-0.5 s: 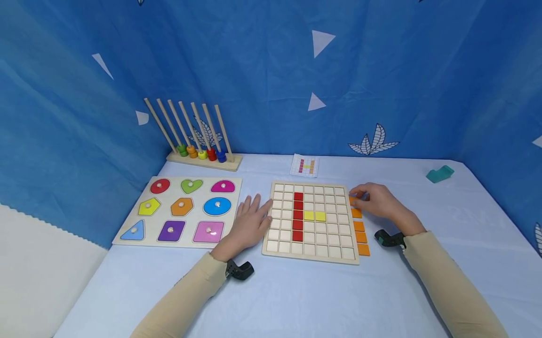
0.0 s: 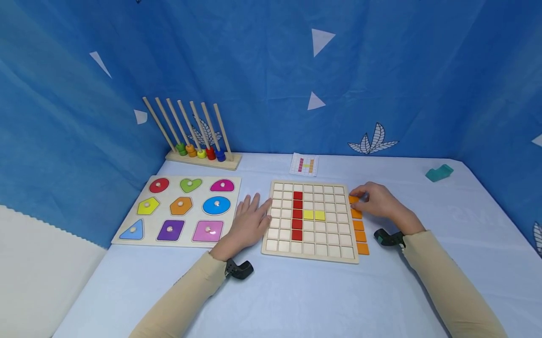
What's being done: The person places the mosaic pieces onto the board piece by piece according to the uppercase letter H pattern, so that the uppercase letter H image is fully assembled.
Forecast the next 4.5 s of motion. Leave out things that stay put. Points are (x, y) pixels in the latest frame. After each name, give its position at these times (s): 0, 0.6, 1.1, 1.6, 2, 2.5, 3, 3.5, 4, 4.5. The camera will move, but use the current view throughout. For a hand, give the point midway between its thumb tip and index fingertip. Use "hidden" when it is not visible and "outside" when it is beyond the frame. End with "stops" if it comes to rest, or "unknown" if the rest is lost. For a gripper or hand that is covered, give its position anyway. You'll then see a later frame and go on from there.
orange square tile: (354, 200) (355, 200) (355, 199) (356, 199) (353, 199) (343, 195) (335, 196) (331, 196) stops
right hand: (353, 202) (353, 203) (355, 202) (354, 202) (351, 202) (341, 198) (333, 198) stops

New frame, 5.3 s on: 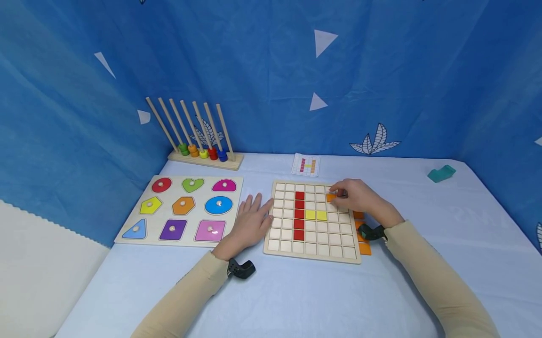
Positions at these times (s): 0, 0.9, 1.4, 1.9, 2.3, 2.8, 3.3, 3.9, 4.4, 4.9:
right hand: (333, 198) (355, 206) (357, 211) (359, 214) stops

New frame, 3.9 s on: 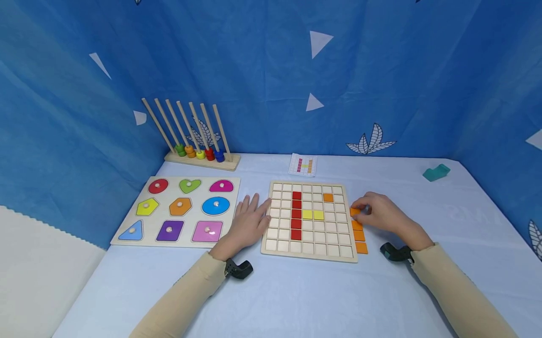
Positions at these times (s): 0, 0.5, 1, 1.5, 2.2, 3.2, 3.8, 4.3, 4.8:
orange square tile: (355, 211) (356, 211) (356, 211) (355, 209) (342, 204) (329, 205) stops
right hand: (355, 215) (355, 215) (355, 215) (354, 212) (340, 207) (329, 208) (329, 208) (331, 208) (351, 212)

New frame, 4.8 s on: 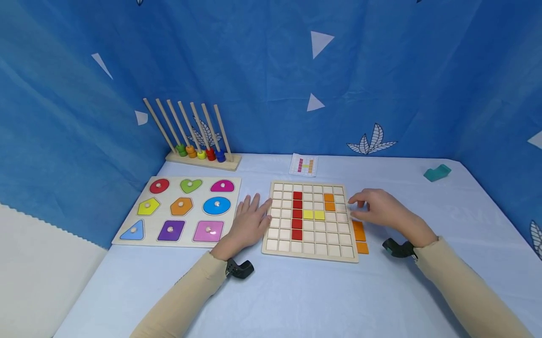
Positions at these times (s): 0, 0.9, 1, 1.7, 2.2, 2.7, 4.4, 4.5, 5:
orange square tile: (358, 225) (358, 225) (358, 225) (357, 224) (357, 221) (356, 221) (356, 216) (354, 216) (345, 214)
right hand: (351, 212) (358, 224) (358, 225) (357, 225) (356, 225) (356, 225) (354, 220) (353, 220) (344, 219)

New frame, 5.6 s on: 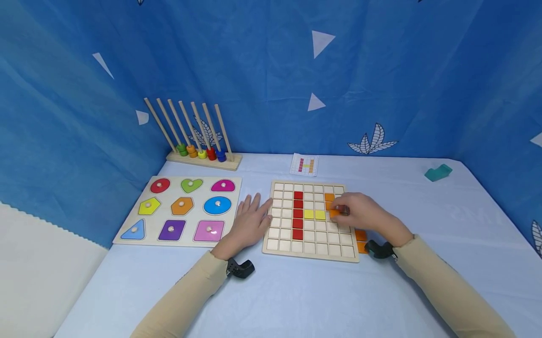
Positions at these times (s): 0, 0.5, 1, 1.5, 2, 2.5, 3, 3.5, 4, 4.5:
right hand: (333, 217) (331, 218) (331, 218) (330, 219) (330, 219) (331, 219) (349, 223) (356, 231) (358, 235) (358, 235)

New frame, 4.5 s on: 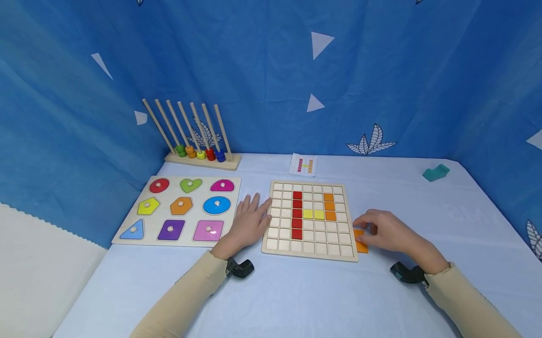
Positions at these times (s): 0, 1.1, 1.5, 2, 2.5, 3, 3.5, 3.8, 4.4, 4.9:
orange square tile: (359, 234) (359, 232) (359, 231) (360, 230) (360, 230) (357, 228) (340, 225) (334, 224) stops
right hand: (356, 235) (358, 236) (358, 236) (359, 235) (359, 235) (356, 232) (340, 229) (333, 229) stops

